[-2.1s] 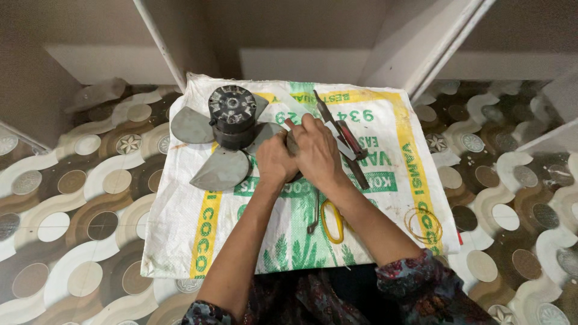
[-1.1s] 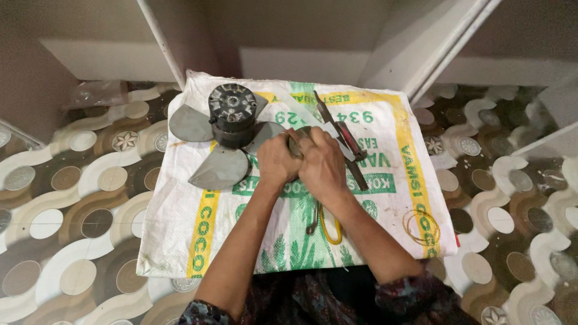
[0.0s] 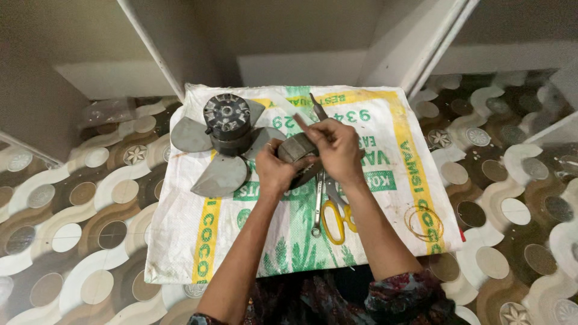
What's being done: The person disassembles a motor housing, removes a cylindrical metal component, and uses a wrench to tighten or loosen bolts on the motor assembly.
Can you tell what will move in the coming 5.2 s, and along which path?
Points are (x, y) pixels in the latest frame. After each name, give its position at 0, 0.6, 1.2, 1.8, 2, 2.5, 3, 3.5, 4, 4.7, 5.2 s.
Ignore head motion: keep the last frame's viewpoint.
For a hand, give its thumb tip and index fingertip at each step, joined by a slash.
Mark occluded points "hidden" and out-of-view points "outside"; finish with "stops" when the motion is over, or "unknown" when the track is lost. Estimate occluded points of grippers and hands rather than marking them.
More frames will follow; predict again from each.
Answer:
small reddish sandpaper strip: (303, 125) (289, 141) (325, 137) hidden hidden hidden hidden hidden hidden hidden hidden
left hand: (312, 158)/(290, 149) (299, 150)/(287, 147) (291, 148)/(286, 145) (239, 139)/(284, 127) (240, 138)/(286, 128) (276, 143)/(283, 131) (285, 153)/(284, 130) (279, 159)/(280, 133) (279, 141)/(281, 144) (294, 143)/(281, 147) (263, 133)/(302, 143)
right hand: (313, 135)/(308, 135) (297, 152)/(299, 152) (336, 144)/(332, 145) (350, 125)/(327, 122) (347, 123)/(325, 122) (312, 137)/(314, 121) (312, 131)/(309, 121) (307, 135)/(310, 123) (314, 146)/(315, 130) (309, 143)/(309, 131) (306, 160)/(309, 128)

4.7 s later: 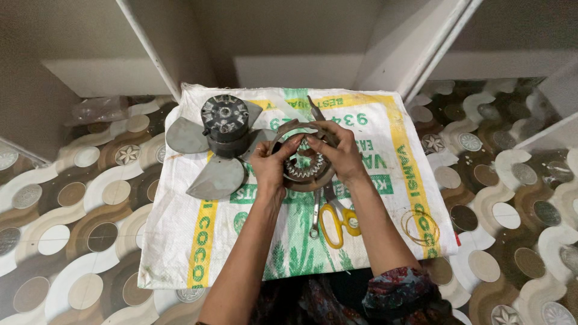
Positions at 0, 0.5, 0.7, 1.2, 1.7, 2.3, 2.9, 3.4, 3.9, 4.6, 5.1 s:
left hand: (295, 143)/(281, 146) (263, 132)/(303, 142) (272, 138)/(279, 127) (264, 130)/(294, 135) (264, 141)/(284, 143) (288, 147)/(288, 140) stops
right hand: (310, 143)/(310, 130) (308, 161)/(311, 128) (354, 125)/(327, 101) (325, 142)/(308, 128) (302, 144)/(296, 129) (302, 154)/(306, 150) (302, 153)/(305, 151) (302, 154)/(305, 149) stops

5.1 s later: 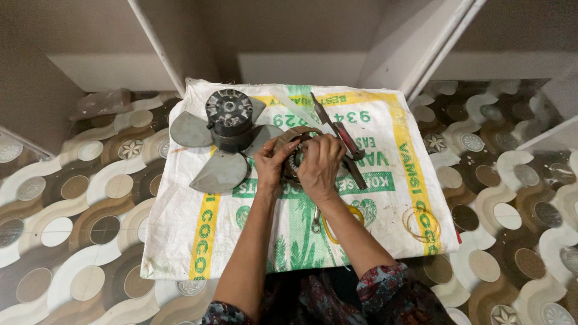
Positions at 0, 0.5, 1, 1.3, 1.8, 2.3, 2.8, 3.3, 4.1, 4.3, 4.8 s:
left hand: (292, 145)/(291, 137) (292, 146)/(290, 136) (291, 146)/(289, 137) (290, 145)/(289, 136) (291, 144)/(291, 136) (284, 140)/(288, 135) (284, 145)/(284, 133) (286, 143)/(282, 136) (290, 140)/(284, 136) (276, 136)/(287, 135) (298, 136)/(295, 125)
right hand: (307, 150)/(309, 143) (304, 151)/(308, 146) (315, 145)/(316, 140) (303, 145)/(314, 123) (303, 145)/(314, 126) (311, 139)/(311, 126) (306, 138)/(308, 132) (303, 137)/(306, 131) (310, 133)/(312, 125) (315, 135)/(311, 130) (313, 136)/(313, 130)

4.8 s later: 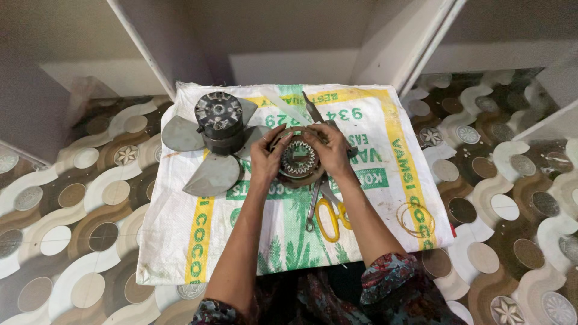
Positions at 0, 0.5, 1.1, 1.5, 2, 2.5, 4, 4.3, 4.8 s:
brown cylindrical stator housing: (298, 157) (299, 158) (300, 155) (303, 162) (334, 167) (339, 145) (334, 125) stops
black fan motor with grey blades: (220, 124) (220, 124) (219, 120) (249, 134) (280, 148) (286, 152) (280, 154) (279, 154) (272, 152)
left hand: (289, 136)/(286, 125) (269, 123)/(268, 105) (242, 122)/(190, 91) (272, 138)/(226, 100) (300, 155)/(258, 113) (296, 169)/(266, 126) (295, 170)/(264, 125) (301, 177)/(249, 122) (299, 170)/(266, 140)
right hand: (304, 135)/(305, 129) (305, 135)/(308, 129) (305, 135)/(308, 129) (310, 138)/(307, 130) (338, 144)/(330, 136) (353, 120)/(351, 118) (352, 113)/(353, 119) (300, 123)/(328, 101) (268, 164)/(268, 118)

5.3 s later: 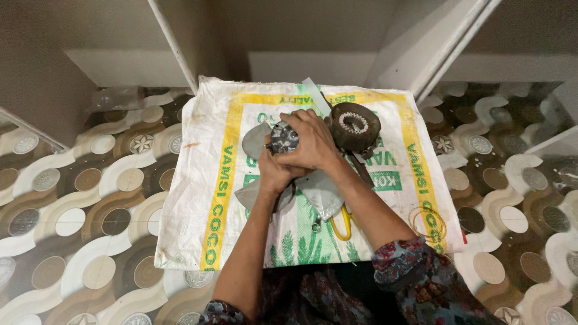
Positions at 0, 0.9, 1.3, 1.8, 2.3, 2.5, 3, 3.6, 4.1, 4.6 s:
silver ring wrench: (317, 224) (317, 224) (317, 224) (317, 224) (317, 224) (317, 224) (317, 224) (324, 195) (321, 201) (322, 200)
left hand: (306, 171)/(282, 138) (298, 149)/(283, 136) (296, 165)/(280, 116) (293, 149)/(278, 122) (297, 174)/(293, 112) (300, 165)/(293, 113) (305, 162)/(282, 118) (294, 164)/(289, 113) (306, 162)/(275, 121) (303, 163)/(267, 128)
right hand: (276, 160)/(280, 117) (280, 155)/(287, 151) (280, 155)/(285, 153) (288, 151)/(292, 150) (297, 151)/(303, 146) (304, 148)/(302, 143) (338, 157)/(344, 153) (318, 153)/(330, 157) stops

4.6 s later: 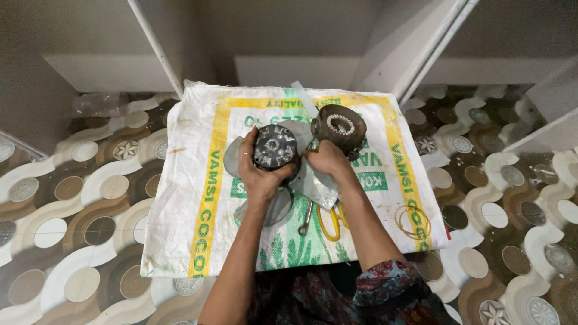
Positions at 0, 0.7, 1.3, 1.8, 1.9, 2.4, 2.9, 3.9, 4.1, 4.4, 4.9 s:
black fan motor with grey blades: (275, 153) (269, 157) (283, 146) (291, 159) stops
silver ring wrench: (311, 200) (312, 210) hidden (353, 88) (352, 89) (371, 126) (357, 131) (331, 97) (331, 91) (326, 100) (308, 100)
left hand: (293, 164)/(255, 129) (286, 168)/(248, 128) (303, 149)/(263, 122) (305, 131)/(302, 120) (306, 131)/(303, 120) (311, 130)/(311, 129) (311, 138)/(310, 132) (280, 103)/(290, 97) (265, 107)/(260, 95) (297, 125)/(299, 121) (295, 123)/(297, 121)
right hand: (305, 151)/(318, 153) (315, 154)/(315, 154) (330, 93)/(327, 92) (326, 57)/(333, 51) (323, 57)/(334, 51) (352, 56)/(340, 73) (325, 67)/(319, 78) (326, 86)/(317, 93) (326, 87)/(317, 95) (317, 93)/(311, 99) (305, 93)/(300, 100)

